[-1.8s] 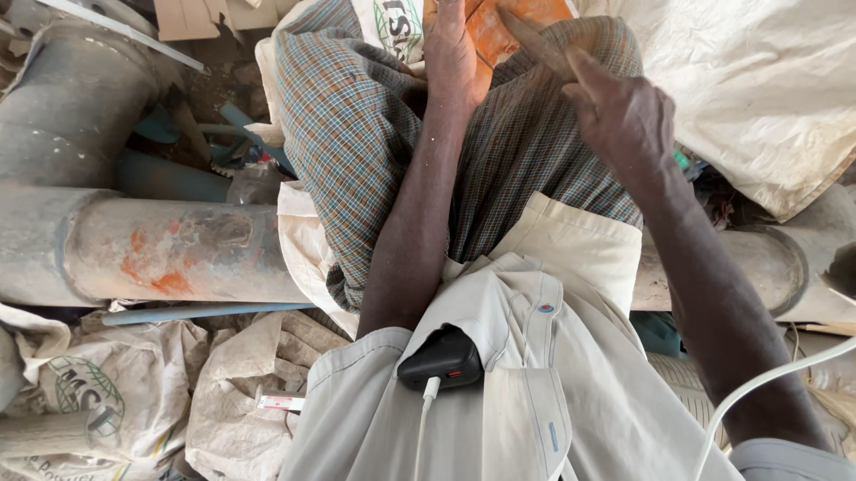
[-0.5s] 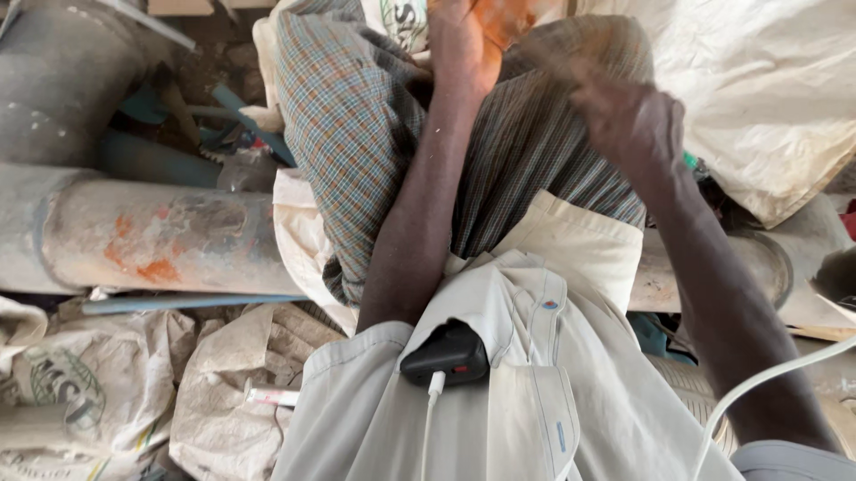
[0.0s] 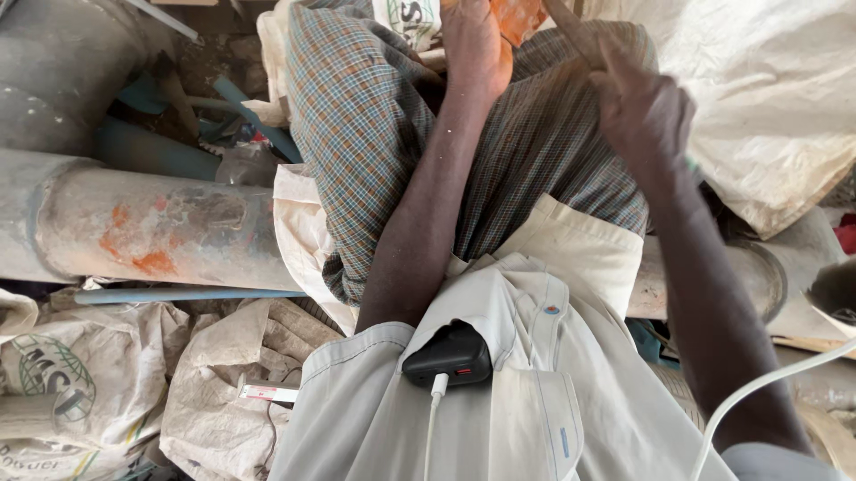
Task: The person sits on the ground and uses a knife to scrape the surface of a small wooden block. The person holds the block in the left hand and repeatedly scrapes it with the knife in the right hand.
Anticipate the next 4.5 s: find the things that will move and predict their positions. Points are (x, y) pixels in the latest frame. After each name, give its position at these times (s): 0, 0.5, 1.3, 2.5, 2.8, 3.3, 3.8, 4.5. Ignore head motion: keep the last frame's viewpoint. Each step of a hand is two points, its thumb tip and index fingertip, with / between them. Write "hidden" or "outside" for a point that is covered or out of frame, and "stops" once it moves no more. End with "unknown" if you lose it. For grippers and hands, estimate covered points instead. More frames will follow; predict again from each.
curved orange block: (515, 17) (519, 16) (534, 13) (522, 14) (521, 16) (514, 11) (523, 11) (528, 15)
knife with green handle: (595, 56) (568, 72) (585, 73) (579, 85) (587, 93) (582, 57) (583, 55) (594, 50)
right hand: (584, 75)/(588, 46) (574, 90)/(584, 57) (585, 87)/(602, 43) (591, 97)/(590, 68) (590, 108)/(587, 76) (578, 77)/(589, 39) (583, 76)/(583, 37) (594, 77)/(599, 47)

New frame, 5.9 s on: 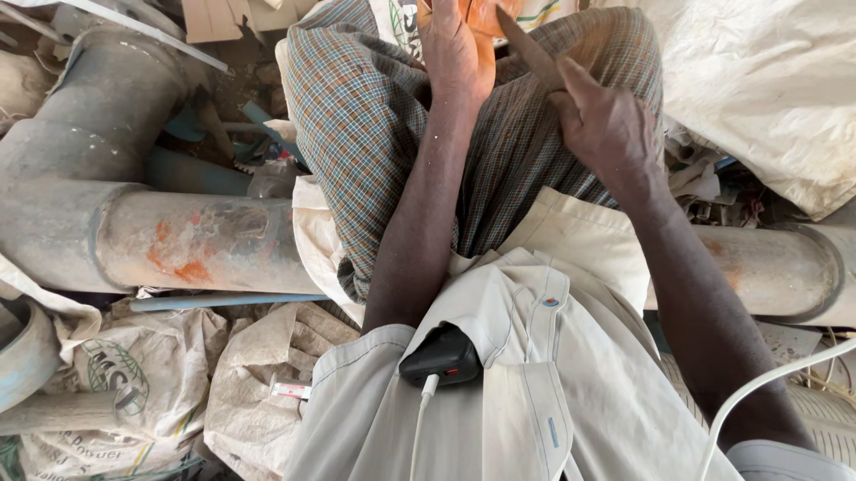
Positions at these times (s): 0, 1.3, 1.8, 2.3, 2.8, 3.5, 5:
curved orange block: (484, 16) (475, 5) (484, 13) (492, 13) (521, 12) (523, 19) (528, 20)
knife with green handle: (555, 83) (555, 74) (543, 87) (536, 107) (562, 62) (534, 89) (552, 90)
left hand: outside (456, 5)/outside (463, 3)/outside (458, 7)/outside outside stops
right hand: (553, 99)/(557, 69) (553, 89)/(561, 51) (546, 98)/(550, 64) (540, 112)/(540, 96) (563, 70)/(566, 39) (546, 103)/(543, 68) (554, 105)/(555, 80)

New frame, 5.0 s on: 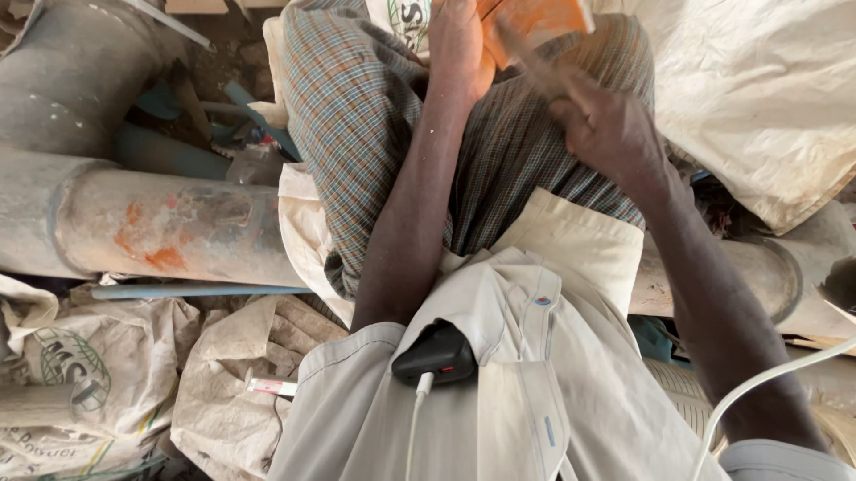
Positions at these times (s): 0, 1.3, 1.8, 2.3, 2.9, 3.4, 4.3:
curved orange block: (532, 19) (522, 16) (519, 17) (176, 159) (126, 276) (288, 84) (529, 99)
knife with green handle: (555, 90) (558, 90) (559, 95) (574, 79) (567, 78) (582, 89) (592, 92)
left hand: outside outside outside (155, 144)/(155, 147) (104, 302)/(106, 283) (212, 115)/(217, 56) (570, 57)/(571, 22)
right hand: (557, 105)/(559, 80) (567, 102)/(574, 94) (559, 109)/(560, 91) (570, 89)/(569, 90) (565, 90)/(565, 90) (577, 100)/(568, 88) (573, 94)/(579, 90)

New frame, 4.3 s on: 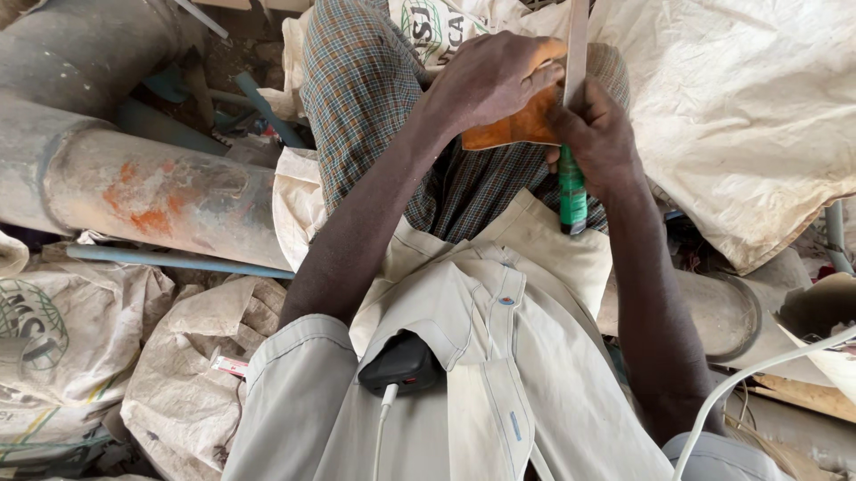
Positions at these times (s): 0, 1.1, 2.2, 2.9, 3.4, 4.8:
curved orange block: (519, 107) (559, 57) (526, 44) (521, 48) (525, 48) (522, 55)
knife with green handle: (574, 107) (600, 98) (552, 130) (548, 121) (554, 113) (540, 119)
left hand: (558, 75)/(562, 47) (460, 26)/outside (447, 25)/outside (452, 20)/outside (462, 26)/outside (457, 31)/(491, 12)
right hand: (557, 107)/(563, 104) (583, 94)/(596, 69) (540, 132)/(555, 97) (544, 121)/(532, 103) (560, 122)/(557, 113) (544, 124)/(548, 100)

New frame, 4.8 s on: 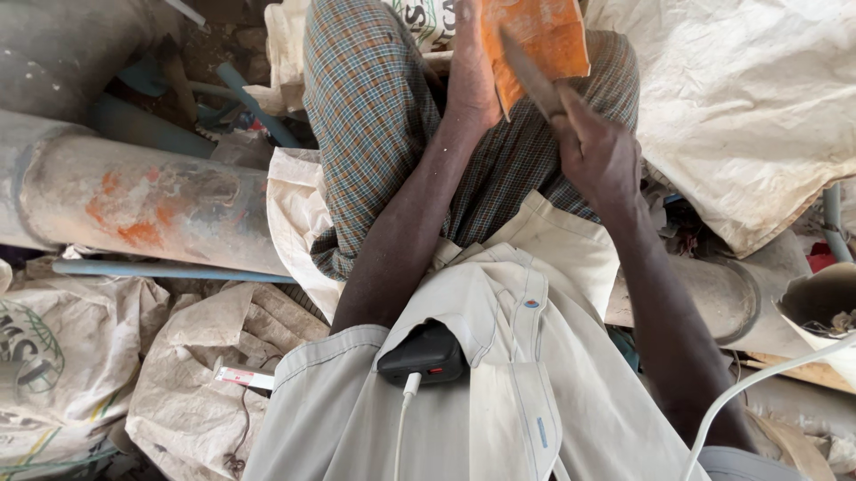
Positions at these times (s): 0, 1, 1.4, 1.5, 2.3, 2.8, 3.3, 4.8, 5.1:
right hand: (558, 116)/(563, 89) (555, 120)/(563, 97) (554, 122)/(563, 98) (553, 126)/(562, 101) (557, 126)/(567, 98) (551, 128)/(562, 99) (552, 128)/(560, 101) (553, 128)/(562, 102) (550, 130)/(555, 107)

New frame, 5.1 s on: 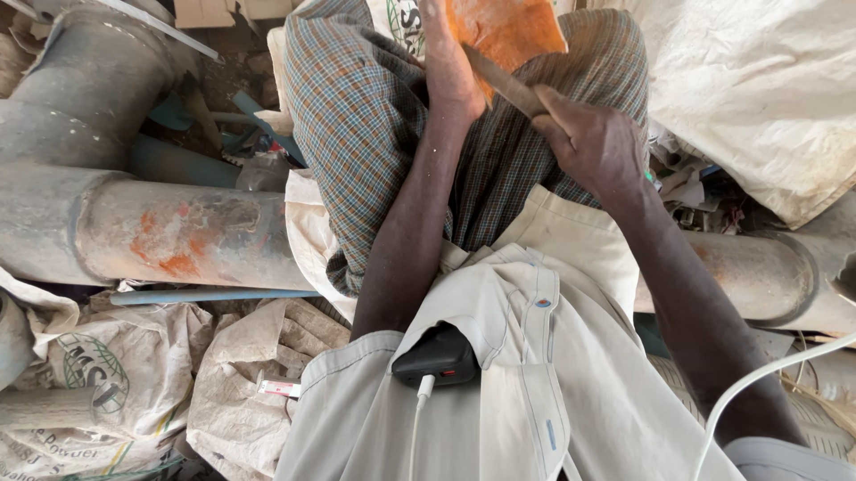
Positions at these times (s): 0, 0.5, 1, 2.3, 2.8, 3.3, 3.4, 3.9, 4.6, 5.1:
curved orange block: (502, 27) (514, 29) (512, 31) (513, 18) (503, 22) (503, 20) (513, 9) (519, 10) (521, 10) (494, 38)
knife with green handle: (535, 108) (539, 117) (546, 95) (539, 99) (538, 103) (547, 100) (554, 75) (562, 85) (550, 87) (538, 90)
right hand: (538, 118)/(541, 93) (536, 124)/(541, 94) (544, 103)/(552, 77) (539, 110)/(546, 73) (538, 111)/(545, 73) (544, 118)/(534, 106) (553, 108)/(553, 85) (552, 96)/(558, 70) (547, 98)/(550, 79) (545, 100)/(546, 67)

